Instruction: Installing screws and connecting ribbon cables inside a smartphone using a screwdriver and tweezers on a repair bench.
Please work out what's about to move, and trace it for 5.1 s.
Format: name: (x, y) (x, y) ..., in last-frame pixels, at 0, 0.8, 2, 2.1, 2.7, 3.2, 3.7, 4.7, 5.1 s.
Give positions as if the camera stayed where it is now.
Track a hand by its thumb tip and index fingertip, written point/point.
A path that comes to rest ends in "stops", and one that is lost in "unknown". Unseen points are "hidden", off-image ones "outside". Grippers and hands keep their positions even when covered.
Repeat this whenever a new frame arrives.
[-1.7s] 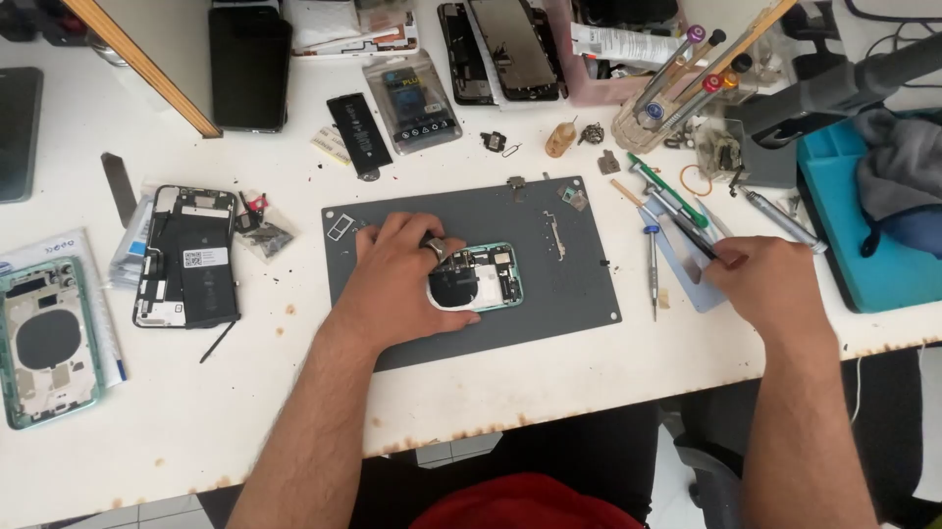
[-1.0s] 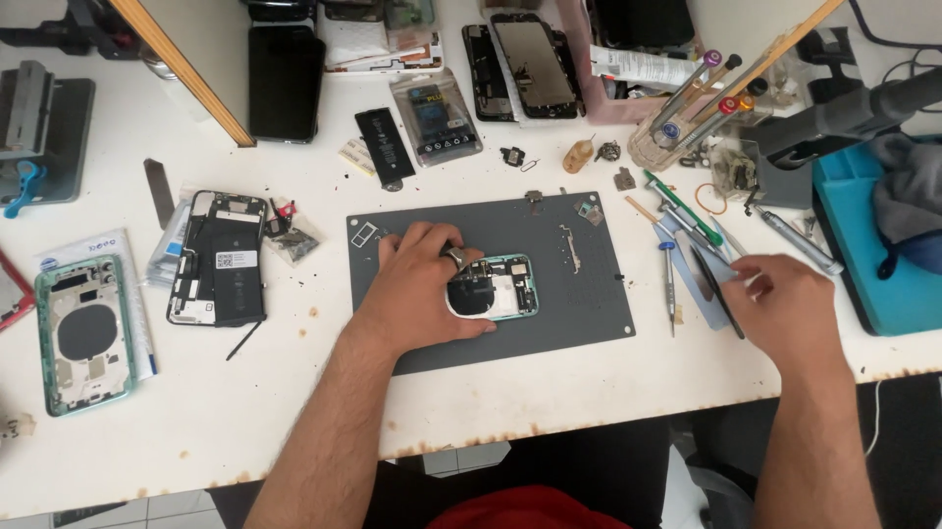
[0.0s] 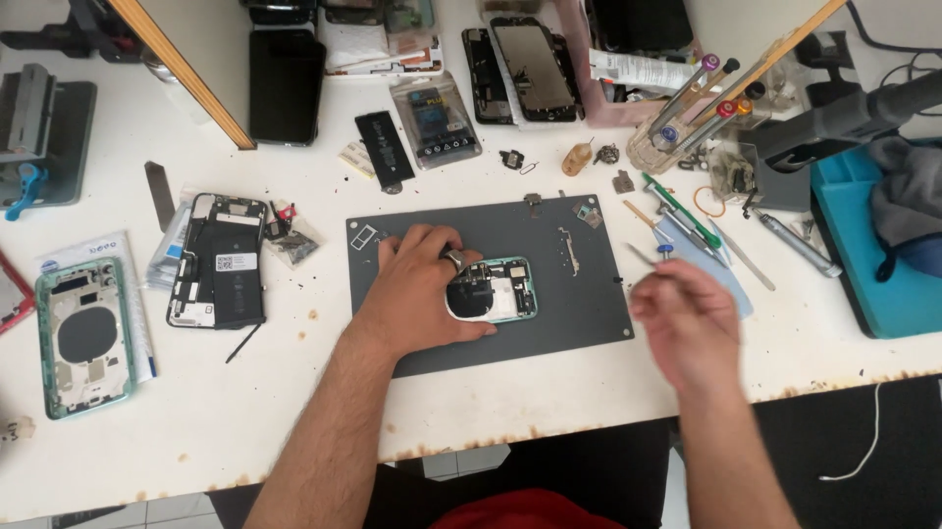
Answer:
black tweezers: (671, 279) (575, 303) (576, 306) (584, 304) (633, 318) (621, 308) (592, 292) (594, 306) (586, 329)
right hand: (660, 291)/(657, 269) (550, 308)/(544, 292) (554, 305)/(547, 290) (561, 302)/(555, 288) (613, 313)/(610, 299) (600, 303)/(599, 287) (577, 279)/(573, 268) (577, 308)/(575, 292) (566, 331)/(563, 315)

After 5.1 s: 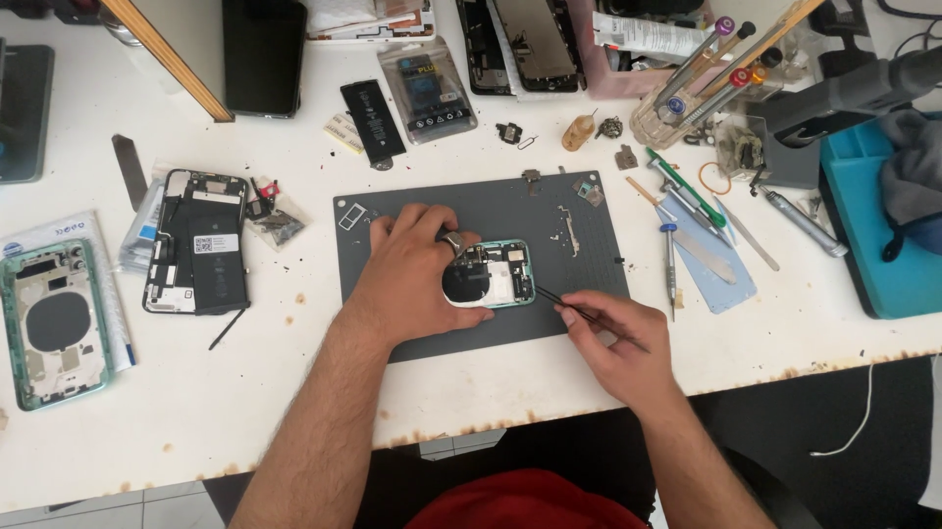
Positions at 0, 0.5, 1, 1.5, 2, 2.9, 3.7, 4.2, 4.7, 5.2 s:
opened mint-green phone chassis with logic board: (465, 279) (465, 279) (465, 279) (468, 280) (470, 280) (468, 282) (470, 281) (477, 287) stops
black tweezers: (592, 319) (587, 316) (587, 317) (657, 273) (663, 282) (638, 271) stops
thin silver pry tool: (751, 240) (751, 240) (751, 240) (751, 240) (751, 240) (746, 223) (605, 267) (575, 285) (568, 288) (567, 282)
left hand: (480, 317)/(471, 247) (505, 328)/(496, 294) (505, 325)/(500, 292) (506, 314)/(505, 261) (500, 303)/(498, 260) (506, 332)/(486, 244) (495, 317)/(475, 251) (504, 311)/(469, 249) (508, 313)/(475, 247) (510, 314)/(477, 247)
right hand: (566, 316)/(563, 300) (563, 314)/(559, 301) (565, 313)/(562, 299) (640, 276)/(647, 253) (650, 293)/(652, 262) (770, 238)/(760, 235) (578, 319)/(601, 258) (560, 283)/(556, 268) (556, 289)/(551, 277) (554, 276)/(546, 271)

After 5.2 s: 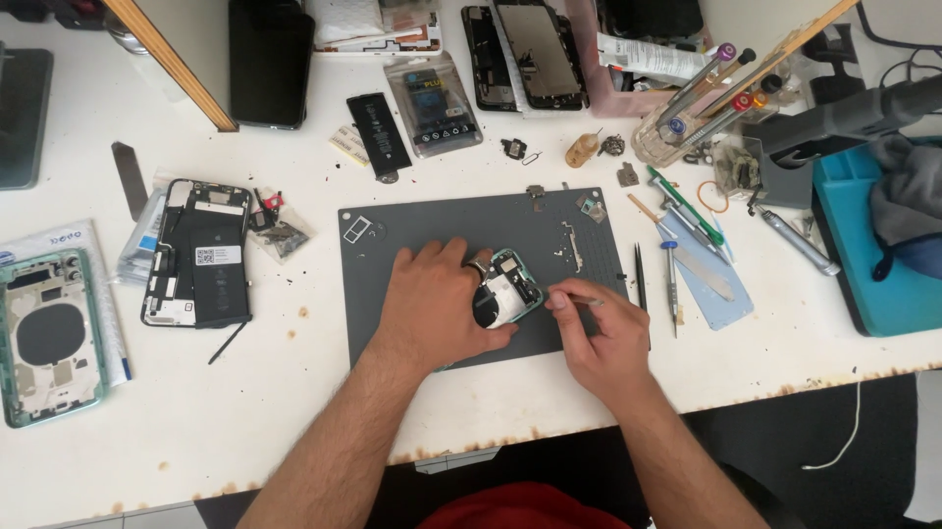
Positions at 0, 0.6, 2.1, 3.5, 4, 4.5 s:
thin silver pry tool: (575, 300) (572, 310) (569, 300) (571, 301) (565, 310) (561, 314)
right hand: (559, 292)/(551, 287) (554, 301)/(545, 298) (548, 290)/(539, 288) (549, 288)/(542, 284) (544, 295)/(534, 292) (539, 297)/(530, 292)

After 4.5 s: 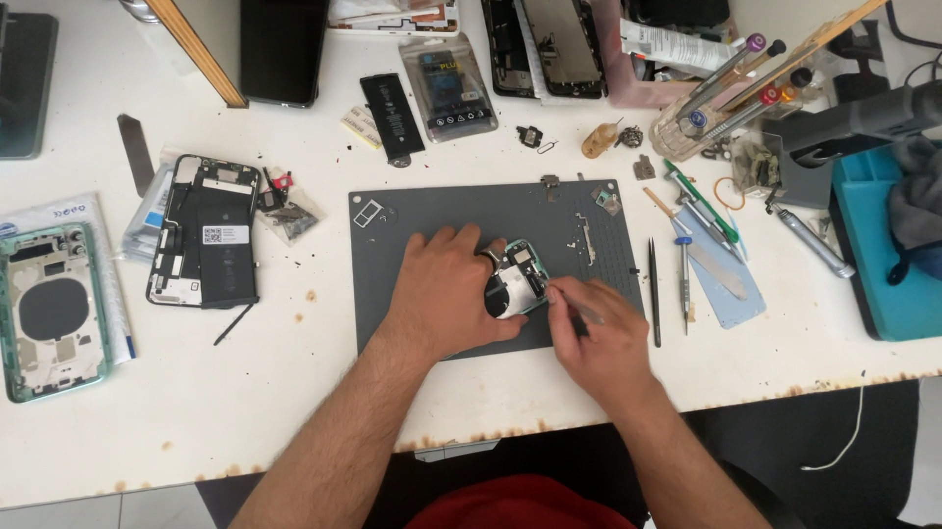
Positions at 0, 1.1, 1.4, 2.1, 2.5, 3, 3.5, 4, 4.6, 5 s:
opened mint-green phone chassis with logic board: (490, 301) (491, 301) (491, 301) (492, 303) (493, 303) (491, 300) (476, 288) stops
thin silver pry tool: (578, 307) (593, 296) (593, 297) (565, 325) (545, 336) (601, 312) (603, 322) (595, 334) stops
left hand: (523, 321)/(497, 252) (522, 322)/(496, 254) (522, 320)/(497, 253) (521, 322)/(496, 253) (524, 323)/(495, 256) (520, 327)/(499, 257) (501, 331)/(504, 257) (511, 326)/(514, 269) (509, 324)/(494, 308) (511, 323)/(493, 309)
right hand: (553, 290)/(544, 284) (565, 288)/(559, 281) (565, 288)/(558, 282) (543, 300)/(536, 294) (528, 315)/(525, 301) (578, 305)/(577, 292) (583, 316)/(579, 309) (573, 322)/(571, 318) stops

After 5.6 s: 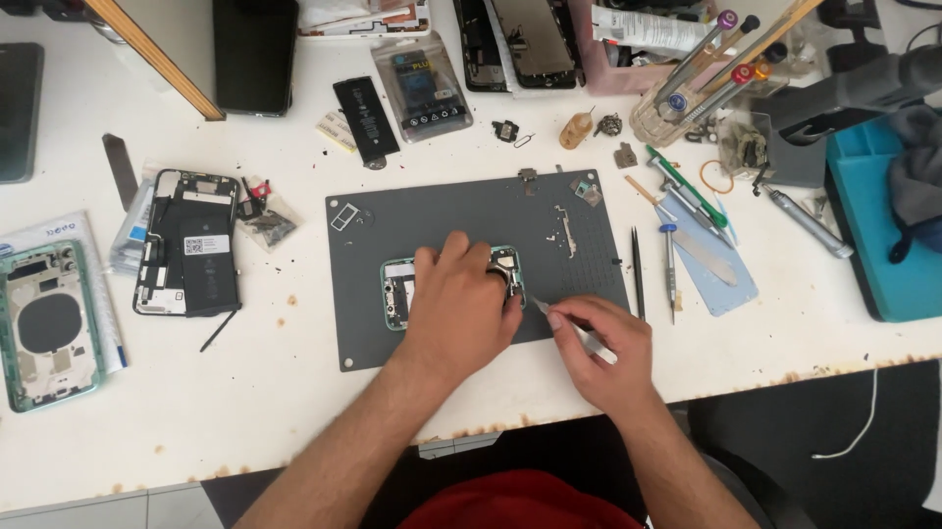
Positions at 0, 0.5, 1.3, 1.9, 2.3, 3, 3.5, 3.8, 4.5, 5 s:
thin silver pry tool: (577, 331) (632, 322) (627, 329) (627, 326) (624, 326) (614, 323) (505, 336) (360, 314) stops
left hand: (513, 302)/(485, 312) (510, 306)/(492, 312) (514, 300)/(498, 303) (507, 304)/(502, 289) (518, 304)/(498, 309) (525, 304)/(498, 322) (496, 323)/(516, 321) (346, 297)/(382, 319) stops
right hand: (552, 316)/(551, 315) (623, 305)/(617, 309) (614, 312)/(611, 314) (616, 311)/(612, 313) (613, 312)/(609, 312) (603, 312)/(598, 309) (510, 395)/(500, 356) (532, 286)/(505, 281) (532, 292)/(506, 297) (530, 292)/(513, 294)

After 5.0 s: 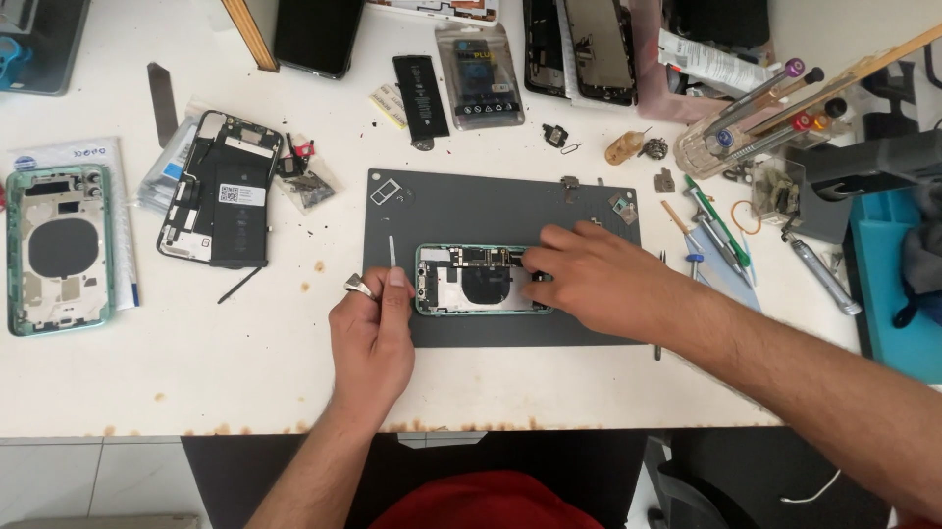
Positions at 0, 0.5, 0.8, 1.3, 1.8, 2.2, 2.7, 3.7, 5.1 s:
thin silver pry tool: (396, 289) (397, 290) (395, 290) (398, 289) (397, 289) (398, 287) (400, 286) (566, 378) (736, 289)
small black rectangular phone component: (539, 279) (537, 277) (539, 265) (612, 273) (610, 296) (611, 293) (612, 291) (621, 296) (621, 296)
left hand: (389, 273)/(414, 303) (390, 273)/(415, 301) (388, 275)/(413, 301) (389, 275)/(414, 303) (391, 274)/(414, 302) (392, 273)/(415, 303) (393, 274)/(416, 302) (541, 381)/(545, 337) (466, 324)/(436, 249)
right hand: (561, 296)/(541, 296) (560, 292)/(541, 292) (555, 280)/(544, 282) (628, 271)/(609, 273) (621, 292)/(610, 295) (639, 302)/(625, 279) (621, 311)/(612, 289) (549, 398)/(519, 395) (734, 307)/(743, 295)

